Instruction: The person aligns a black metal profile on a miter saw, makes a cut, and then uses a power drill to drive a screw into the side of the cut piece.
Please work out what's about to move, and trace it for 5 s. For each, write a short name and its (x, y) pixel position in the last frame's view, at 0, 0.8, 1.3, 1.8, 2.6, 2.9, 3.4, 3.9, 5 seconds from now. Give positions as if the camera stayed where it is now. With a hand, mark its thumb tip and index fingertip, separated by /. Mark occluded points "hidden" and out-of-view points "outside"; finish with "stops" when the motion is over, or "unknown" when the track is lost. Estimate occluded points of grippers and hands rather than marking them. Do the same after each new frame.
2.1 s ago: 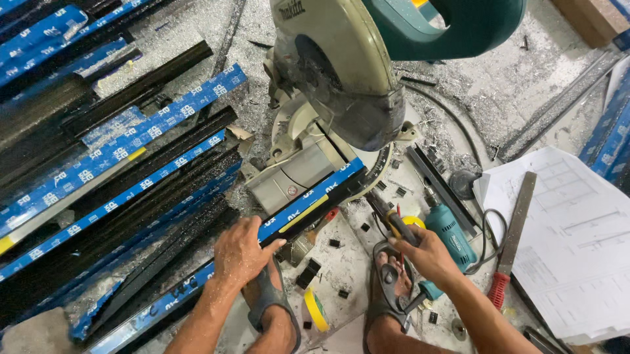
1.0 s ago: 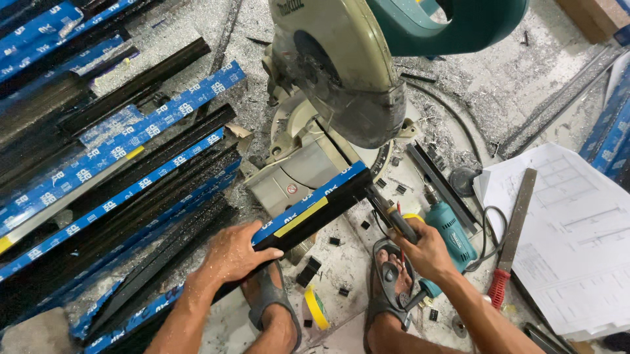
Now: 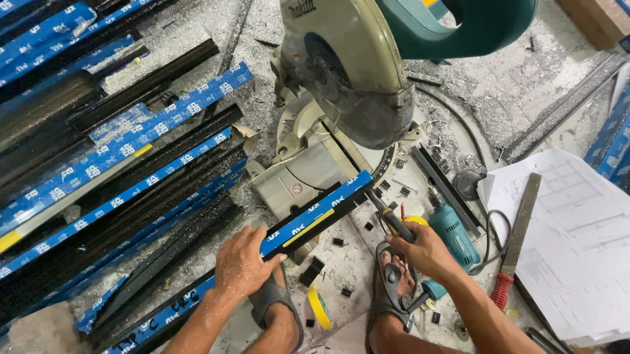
yellow and black pliers: (392, 218) (392, 220) (389, 219) (393, 225) (391, 229) (382, 225) (376, 221) (380, 229) (380, 224)
left hand: (281, 257)/(263, 226) (281, 261)/(266, 227) (285, 259)/(269, 233) (274, 263)/(265, 227) (277, 252)/(260, 224) (277, 255)/(258, 225) (279, 255)/(262, 225) (273, 263)/(261, 228) (276, 263)/(270, 241)
right hand: (387, 237)/(402, 247) (388, 240)/(399, 249) (387, 238)/(393, 250) (391, 245)/(395, 253) (392, 251)/(402, 259) (380, 245)/(385, 254) (375, 241)/(381, 251) (381, 248)/(384, 259) (376, 237)/(382, 249)

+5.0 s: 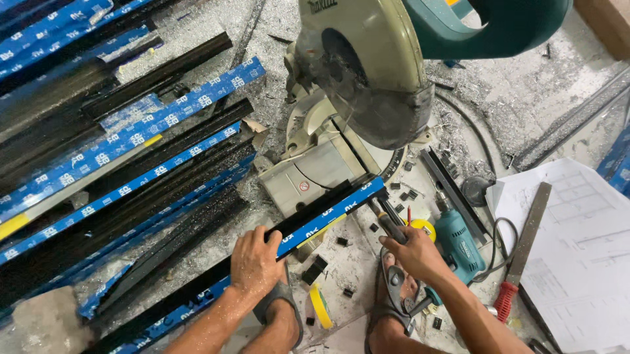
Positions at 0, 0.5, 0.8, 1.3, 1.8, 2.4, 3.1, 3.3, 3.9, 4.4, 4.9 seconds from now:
long black metal profile with yellow tape: (283, 236) (236, 250) (194, 266) (181, 282) (173, 287) stops
yellow and black pliers: (389, 224) (390, 232) (373, 249) stops
short black profile offcut: (314, 269) (314, 269) (314, 269) (314, 269) (342, 250) (333, 219) (319, 200) stops
red pencil: (409, 216) (409, 216) (409, 216) (409, 216) (409, 216) (409, 216) (409, 216) (409, 216) (403, 243) (408, 243) (392, 196)
left hand: (280, 259)/(275, 237) (269, 235)/(258, 243) (236, 230)/(225, 241) (279, 252)/(261, 216) (325, 277)/(317, 221) (346, 252)/(323, 202) (331, 218)/(315, 182) (333, 218)/(317, 182) (328, 213)/(312, 180) (325, 216)/(310, 180) (324, 218)/(310, 182)
right hand: (382, 238)/(388, 251) (388, 253)/(395, 254) (382, 274)/(390, 263) (332, 273)/(312, 255) (353, 243)/(334, 234) (340, 235)/(337, 205) (368, 189)/(372, 196) (403, 211)/(409, 205) (415, 226)/(419, 222) (421, 222)/(410, 211) (374, 206)/(369, 203)

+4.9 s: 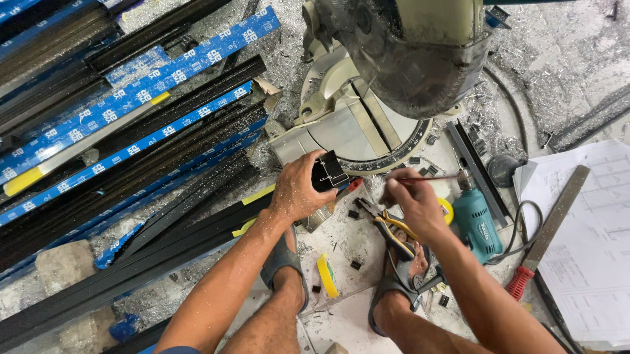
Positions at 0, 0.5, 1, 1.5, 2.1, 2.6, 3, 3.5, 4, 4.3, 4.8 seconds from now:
short black profile offcut: (329, 172) (330, 173) (329, 172) (328, 174) (327, 177) (326, 178) (332, 175) (334, 174) (333, 173) (333, 174) (353, 172)
red pencil: (428, 179) (381, 208) (385, 193) (441, 191) (407, 195) (356, 154) (314, 166) (312, 168) (324, 177) (329, 178) (357, 186)
left hand: (336, 192)/(324, 152) (341, 192)/(324, 152) (343, 191)/(324, 151) (338, 191)/(323, 151) (337, 190)/(323, 151) (334, 190)/(318, 150) (321, 184)/(319, 149) (324, 186)/(319, 145) (327, 181)/(321, 146) (327, 182)/(320, 149) (336, 201)/(313, 145)
right hand: (392, 183)/(386, 179) (356, 186)/(346, 180) (360, 182)/(349, 171) (396, 190)/(381, 184) (372, 215)/(361, 207) (347, 185)/(338, 175) (320, 182)/(320, 180) (321, 178)/(319, 178) (324, 181)/(323, 179) (324, 179)/(324, 178) (353, 183)/(346, 185)

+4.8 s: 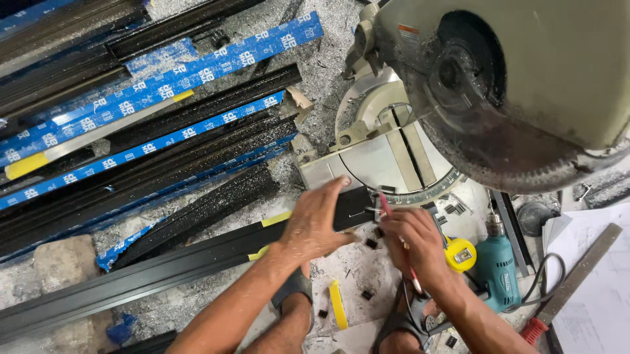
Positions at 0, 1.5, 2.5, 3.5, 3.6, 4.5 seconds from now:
long black metal profile with yellow tape: (192, 263) (204, 219) stops
short black profile offcut: (380, 204) (381, 291) stops
red pencil: (399, 241) (344, 295) stops
Makita miter saw: (477, 87) (476, 56) (458, 100) (454, 101) stops
left hand: (365, 241)/(346, 177) (308, 202)/(293, 161) stops
right hand: (387, 228)/(380, 229) outside (607, 180)/outside (594, 185)/outside (593, 185)/outside (587, 187)/outside

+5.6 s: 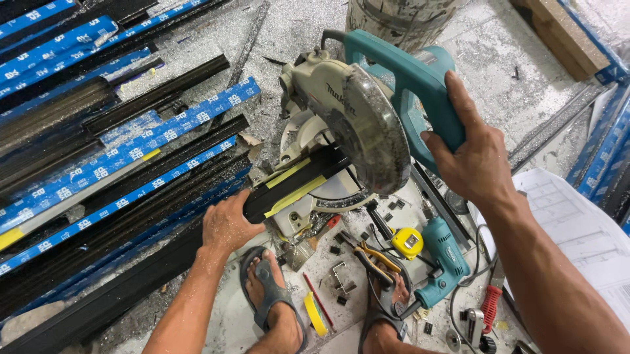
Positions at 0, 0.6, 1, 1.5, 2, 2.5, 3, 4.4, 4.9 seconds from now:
left hand: (264, 225)/(248, 191) (259, 229)/(242, 194) (257, 230)/(240, 195) stops

